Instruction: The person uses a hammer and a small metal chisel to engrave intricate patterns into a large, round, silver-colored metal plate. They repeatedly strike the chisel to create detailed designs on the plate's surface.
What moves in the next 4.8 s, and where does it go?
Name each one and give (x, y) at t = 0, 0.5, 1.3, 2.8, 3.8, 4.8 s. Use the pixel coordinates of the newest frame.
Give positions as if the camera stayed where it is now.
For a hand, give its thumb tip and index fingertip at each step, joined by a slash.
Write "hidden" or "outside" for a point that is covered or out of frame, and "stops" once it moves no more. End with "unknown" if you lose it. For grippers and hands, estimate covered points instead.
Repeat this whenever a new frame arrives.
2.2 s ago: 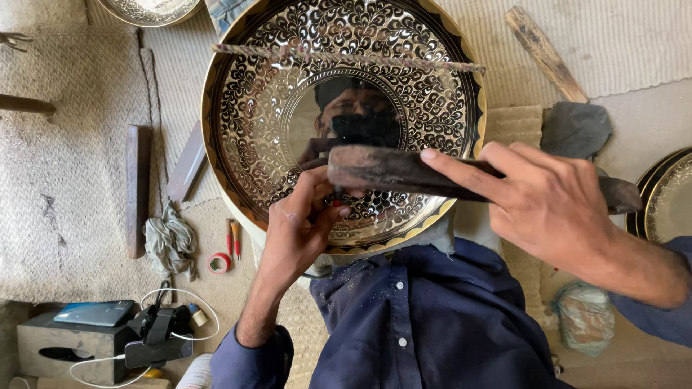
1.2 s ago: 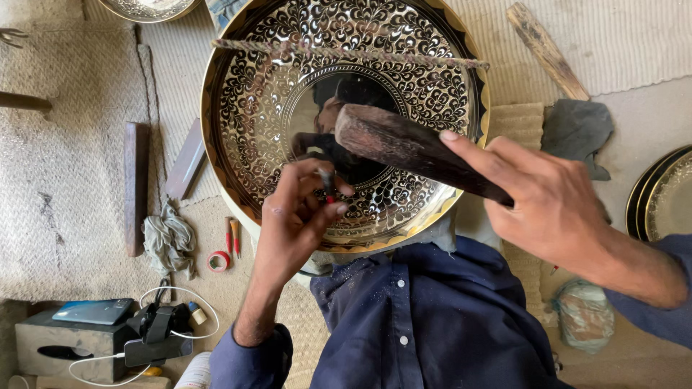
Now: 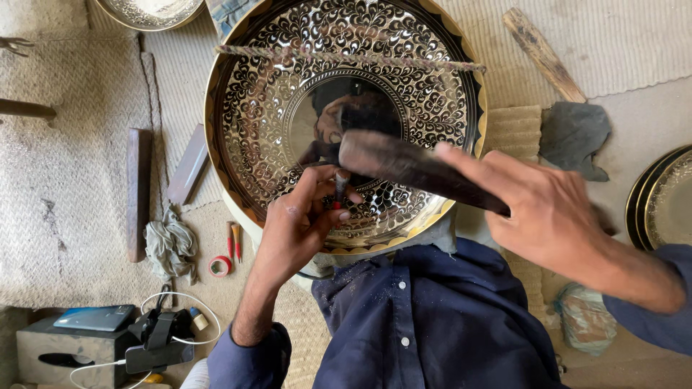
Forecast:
dark wooden mallet stick: (460, 182) (463, 180) (457, 164) (456, 154) (461, 149) (469, 157)
small metal chisel with red band: (339, 191) (339, 194) (337, 190) (353, 182) (358, 182) (341, 177)
left hand: (342, 213)/(336, 173) (340, 215)/(341, 171) (343, 210)/(334, 172) (359, 199)/(351, 166) (358, 199)/(357, 167) (355, 193)/(343, 161)
right hand: (493, 191)/(451, 152) (506, 190)/(442, 152) (494, 189)/(453, 133) (486, 189)/(472, 129) (492, 173)/(471, 120) (488, 169)/(470, 115)

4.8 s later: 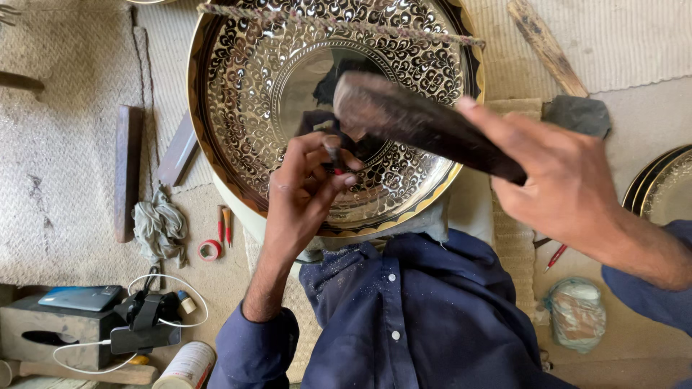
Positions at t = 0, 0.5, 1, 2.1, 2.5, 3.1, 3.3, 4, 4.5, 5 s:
dark wooden mallet stick: (465, 140) (477, 110) (451, 130) (454, 106) (458, 99) (538, 138) (562, 123) (462, 138) (487, 97) (456, 121)
small metal chisel with red band: (335, 158) (341, 156) (344, 156) (346, 150) (350, 149) (366, 137) (364, 142) (366, 146) stops
left hand: (348, 175)/(337, 141) (349, 175)/(336, 142) (350, 173)/(343, 142) (342, 165)/(346, 133) (345, 165)/(344, 130) (369, 159)/(365, 114) (364, 162)/(361, 125) (365, 159)/(367, 124) (362, 161)/(368, 131) (366, 159)/(368, 130)
right hand: (484, 155)/(468, 96) (479, 165)/(490, 89) (484, 146)/(453, 102) (491, 156)/(454, 81) (491, 153)/(459, 79) (473, 183)/(520, 152) (503, 188)/(594, 146) (501, 154)/(491, 103) (485, 157)/(493, 90) (505, 143)/(473, 87)

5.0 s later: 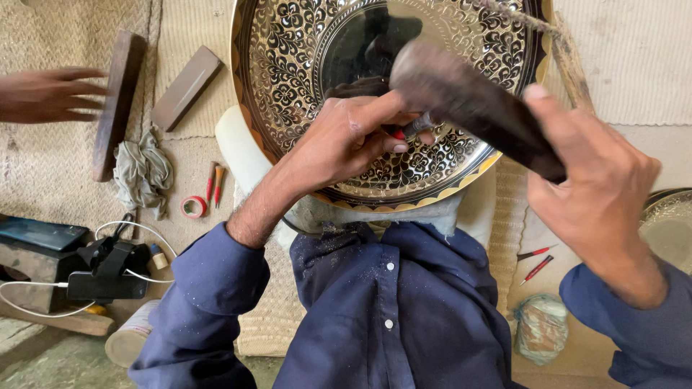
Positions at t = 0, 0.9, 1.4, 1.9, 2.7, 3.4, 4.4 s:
dark wooden mallet stick: (503, 121) (508, 122) (507, 124) (497, 134) (498, 132) (498, 140) (510, 113)
small metal chisel with red band: (414, 126) (397, 113) (405, 127) (406, 127) (405, 131) (396, 130) (384, 134)
left hand: (405, 140)/(421, 109) (396, 141)/(404, 94) (398, 149)/(412, 106) (395, 146)/(414, 109) (392, 147)/(415, 112) (393, 145)/(399, 118) (375, 148)/(389, 118)
right hand: (542, 153)/(536, 88) (529, 155)/(546, 92) (516, 178)/(547, 119) (527, 174)/(529, 109) (539, 173)/(530, 104) (541, 167)/(513, 105) (516, 163)/(553, 92)

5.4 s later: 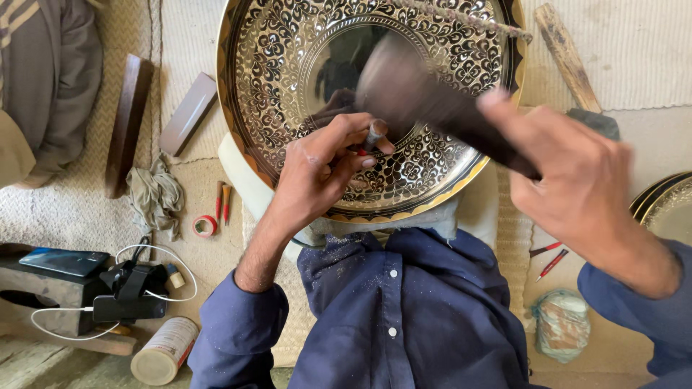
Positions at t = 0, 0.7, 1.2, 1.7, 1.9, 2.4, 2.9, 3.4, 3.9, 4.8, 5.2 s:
dark wooden mallet stick: (476, 124) (481, 123) (540, 162) (593, 205) (568, 200) (534, 172) (481, 188) (503, 170) (480, 186) (493, 170) (525, 118)
small metal chisel with red band: (371, 139) (366, 137) (361, 148) (390, 181) (394, 183) (393, 174) (392, 178) (395, 178) (396, 180) (381, 171) (379, 164)
left hand: (358, 152)/(376, 124) (368, 155)/(371, 122) (370, 175)/(363, 129) (381, 201)/(402, 163) (381, 200)/(404, 165) (380, 199)/(397, 160) (387, 196)/(396, 162) (382, 194)/(405, 162) (382, 198)/(404, 162) (379, 189)/(378, 156) (381, 184)/(377, 148)
right hand: (513, 155)/(511, 82) (530, 149)/(500, 93) (497, 189)/(552, 147) (509, 238)/(583, 197) (500, 232)/(524, 205) (498, 233)/(528, 173) (506, 217)/(504, 155) (496, 219)/(505, 150) (503, 218)/(499, 158) (509, 193)/(513, 130) (510, 179)/(526, 100)

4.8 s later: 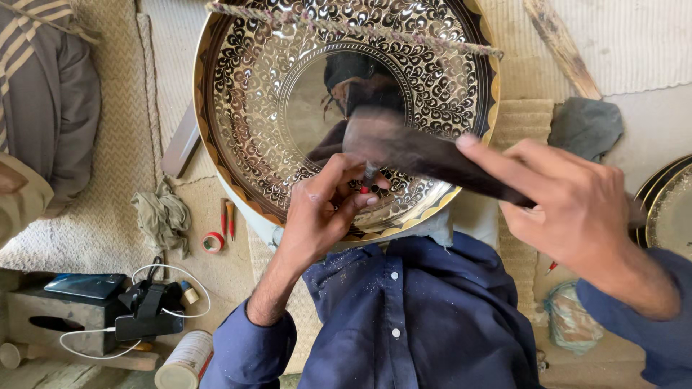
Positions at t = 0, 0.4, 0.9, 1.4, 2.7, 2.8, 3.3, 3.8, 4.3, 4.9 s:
dark wooden mallet stick: (481, 171) (507, 117) (482, 164) (475, 143) (506, 138) (560, 147) (595, 177) (594, 153) (497, 135) (469, 128)
small metal chisel with red band: (369, 178) (366, 172) (366, 179) (368, 171) (341, 167) (344, 171) (297, 164) (338, 149) (351, 155) (357, 156)
left hand: (369, 196)/(364, 164) (370, 192)/(362, 156) (371, 191)/(362, 159) (370, 188)/(364, 152) (360, 182)/(340, 148) (362, 183)/(340, 153) (320, 171)/(293, 147) (361, 162)/(331, 130) (364, 166)/(347, 135) (363, 163)/(353, 140)
right hand: (503, 191)/(497, 129) (499, 179)/(504, 100) (498, 173)/(476, 110) (501, 180)/(479, 113) (502, 185)/(538, 129) (487, 178)/(533, 151) (506, 202)/(566, 173) (513, 199)/(565, 172) (517, 150)/(550, 100) (501, 125)/(451, 90)

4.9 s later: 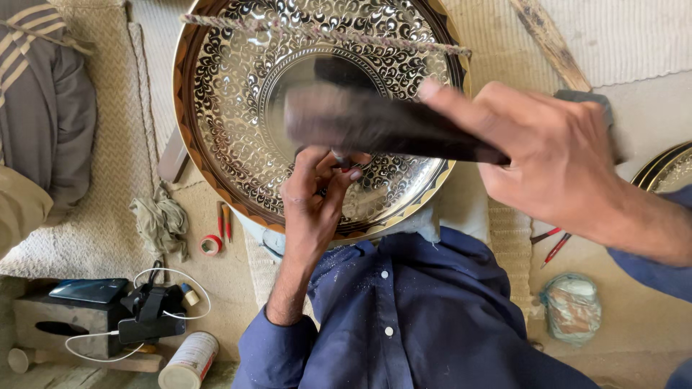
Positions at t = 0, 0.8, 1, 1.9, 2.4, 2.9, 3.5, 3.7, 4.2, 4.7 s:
dark wooden mallet stick: (449, 132) (435, 122) (429, 111) (451, 128) (469, 145) (442, 127) (437, 113) (441, 107) (559, 177) (578, 188)
small metal chisel with red band: (344, 161) (346, 157) (345, 158) (338, 164) (348, 176) (343, 163) (346, 158) (347, 159) (368, 160) (413, 188)
left hand: (351, 168)/(339, 146) (354, 170)/(345, 138) (351, 169)/(344, 139) (349, 172)/(337, 148) (354, 179)/(342, 167) (351, 174)/(339, 145) (350, 169)/(342, 141) (353, 172)/(344, 144) (375, 189)/(371, 142) (400, 203)/(434, 165)
right hand: (482, 127)/(426, 97) (485, 132)/(416, 88) (479, 131)/(414, 83) (483, 134)/(414, 82) (481, 146)/(434, 102) (489, 139)/(419, 92) (481, 135)/(426, 82) (499, 141)/(432, 82) (479, 199)/(542, 154) (517, 226)/(581, 178)

